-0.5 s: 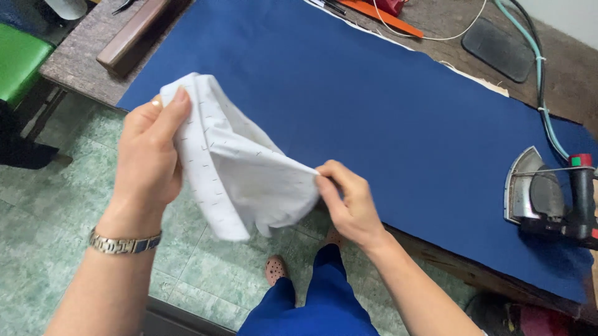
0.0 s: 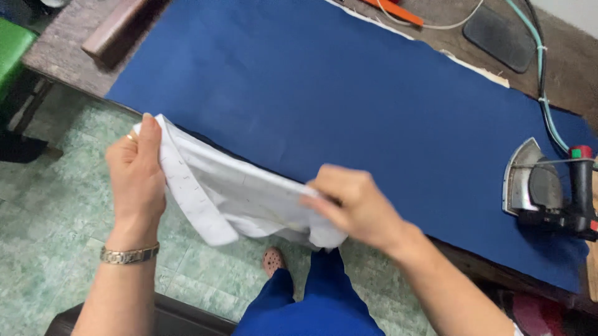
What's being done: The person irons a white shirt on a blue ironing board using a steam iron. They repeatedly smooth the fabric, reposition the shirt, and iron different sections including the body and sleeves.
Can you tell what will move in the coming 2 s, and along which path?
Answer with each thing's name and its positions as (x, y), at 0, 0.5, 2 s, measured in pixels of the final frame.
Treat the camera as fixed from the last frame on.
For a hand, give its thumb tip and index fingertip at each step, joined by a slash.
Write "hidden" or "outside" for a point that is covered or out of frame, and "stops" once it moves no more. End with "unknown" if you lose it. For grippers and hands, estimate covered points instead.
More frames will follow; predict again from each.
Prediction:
white patterned shirt: (238, 194) (212, 178) (259, 191)
left hand: (140, 119)/(138, 167) (91, 122)/(106, 150) (328, 159)/(323, 147)
right hand: (302, 201)/(307, 204) (303, 169)/(298, 166) (350, 209)/(354, 229)

